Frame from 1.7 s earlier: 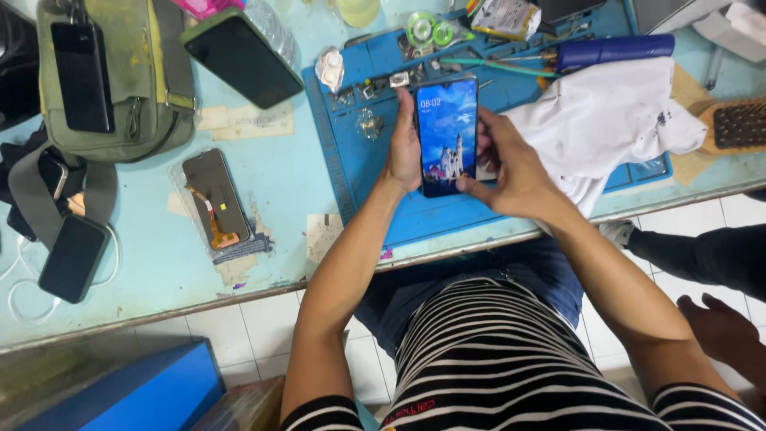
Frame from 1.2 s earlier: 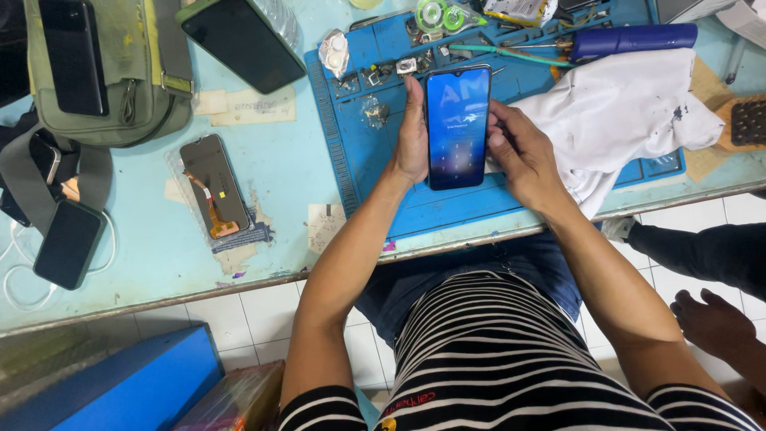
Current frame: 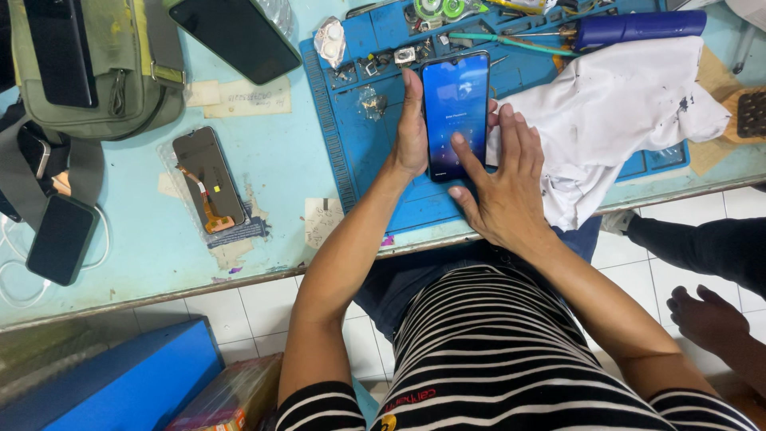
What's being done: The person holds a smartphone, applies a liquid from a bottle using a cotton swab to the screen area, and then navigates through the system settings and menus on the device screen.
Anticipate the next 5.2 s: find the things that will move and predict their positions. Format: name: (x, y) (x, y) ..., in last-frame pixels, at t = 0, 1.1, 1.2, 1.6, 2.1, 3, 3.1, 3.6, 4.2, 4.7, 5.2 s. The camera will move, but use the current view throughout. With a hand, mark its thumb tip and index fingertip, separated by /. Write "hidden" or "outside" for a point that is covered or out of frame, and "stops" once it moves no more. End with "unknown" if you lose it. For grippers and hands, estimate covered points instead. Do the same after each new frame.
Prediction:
right hand: (451, 187)/(457, 140) (446, 199)/(456, 144) (450, 197)/(463, 145) (480, 189)/(476, 169) (477, 201)/(474, 184) (479, 180)/(476, 149) (483, 171)/(483, 138) (466, 186)/(459, 163) (468, 208)/(463, 187) (490, 188)/(482, 162) (492, 199)/(478, 169)

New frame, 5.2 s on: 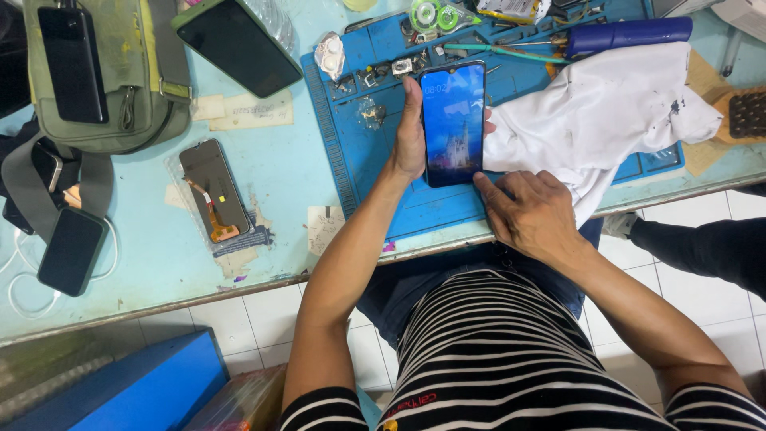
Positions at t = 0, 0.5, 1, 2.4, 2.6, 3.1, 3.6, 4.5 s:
right hand: (490, 203)/(475, 174) (487, 172)/(476, 137) (477, 184)/(465, 153) (480, 189)/(469, 168) (488, 184)/(480, 174) (479, 192)/(477, 177) (466, 202)/(466, 185) (466, 177)/(493, 130)

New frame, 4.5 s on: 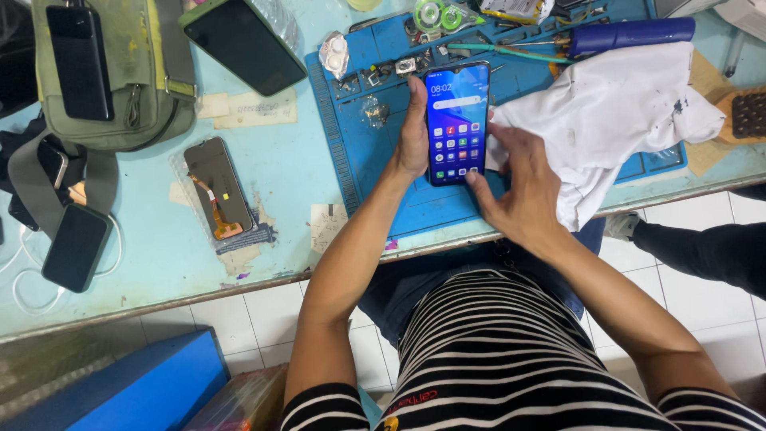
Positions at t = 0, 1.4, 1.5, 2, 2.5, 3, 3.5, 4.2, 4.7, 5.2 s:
left hand: (408, 83)/(479, 87) (406, 87)/(481, 96) (407, 86)/(481, 95) (407, 86)/(483, 93) (407, 87)/(480, 95) (396, 83)/(453, 83) (404, 87)/(455, 82) (402, 87)/(455, 85) (402, 87)/(465, 89) (402, 87)/(467, 90)
right hand: (469, 175)/(496, 129) (461, 162)/(495, 100) (462, 162)/(494, 100) (463, 160)/(495, 100) (483, 161)/(494, 100) (454, 190)/(489, 98) (455, 187)/(494, 99) (473, 186)/(491, 96) (463, 186)/(492, 97) (456, 186)/(493, 96)

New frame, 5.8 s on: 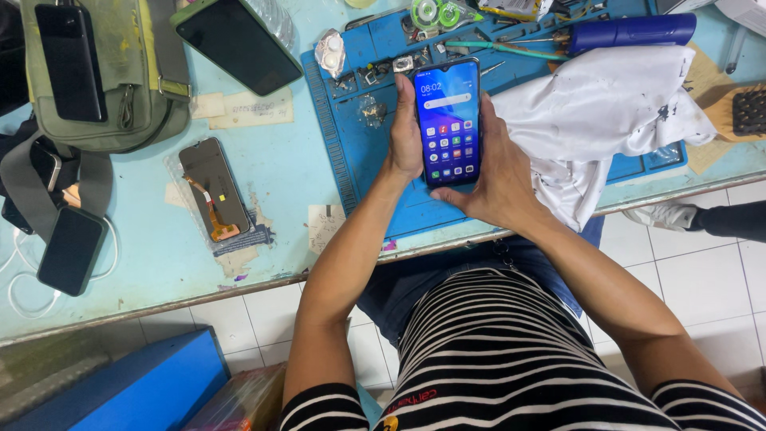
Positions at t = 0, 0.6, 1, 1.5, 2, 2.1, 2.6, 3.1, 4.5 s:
dark smartphone with lit screen: (449, 123) (453, 64) (446, 66) (436, 60) (439, 68) (443, 66) (439, 66) (439, 67) (431, 66)
left hand: (396, 82)/(456, 80) (407, 62)/(470, 64) (399, 58)/(465, 58) (410, 93)/(412, 40) (430, 103)/(421, 44) (431, 106)/(421, 43) (428, 113)/(414, 44) (428, 124)/(415, 42) (417, 117)/(428, 44)
right hand: (436, 196)/(492, 94) (463, 132)/(480, 48) (472, 112)/(454, 62) (457, 93)/(442, 60) (446, 93)/(441, 63) (447, 91)/(442, 66) (456, 101)/(445, 66) (461, 97)/(445, 63) (460, 125)/(435, 37)

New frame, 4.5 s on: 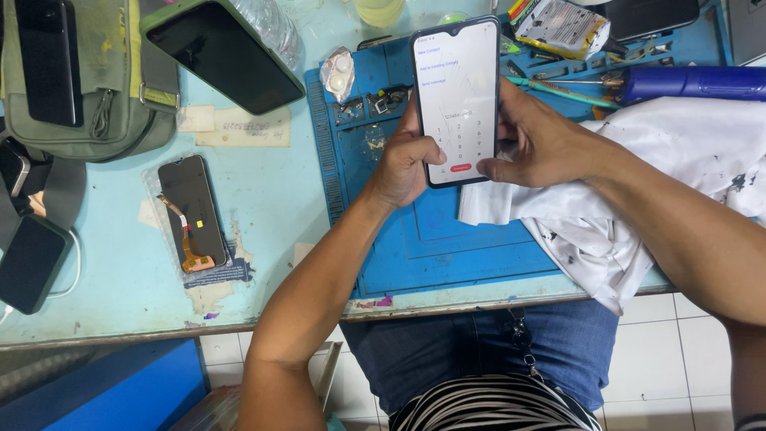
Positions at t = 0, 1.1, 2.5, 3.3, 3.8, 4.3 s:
left hand: (432, 161)/(457, 73) (445, 153)/(453, 75) (441, 172)/(442, 75) (439, 147)/(448, 78) stops
right hand: (482, 172)/(467, 68) (469, 139)/(467, 106) (477, 164)/(465, 94) (479, 130)/(461, 98) (478, 133)/(464, 102) (480, 142)/(465, 105)

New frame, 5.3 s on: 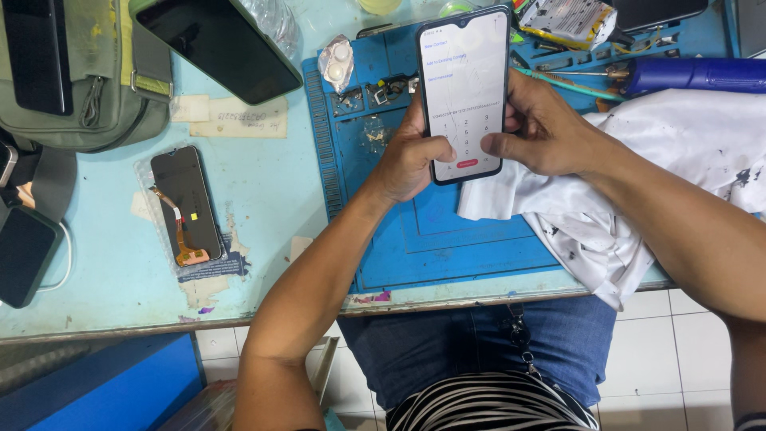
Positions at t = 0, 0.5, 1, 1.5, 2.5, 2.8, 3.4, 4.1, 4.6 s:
left hand: (445, 159)/(448, 68) (447, 166)/(448, 69) (446, 167)/(447, 67) (450, 158)/(454, 70) (447, 164)/(452, 71) (449, 165)/(457, 72) (398, 76)/(487, 80) stops
right hand: (486, 148)/(467, 96) (487, 157)/(468, 85) (477, 162)/(469, 78) (474, 157)/(468, 81) (471, 143)/(473, 97) (471, 133)/(474, 97) (490, 174)/(466, 79) (485, 170)/(464, 83) (484, 169)/(464, 79)

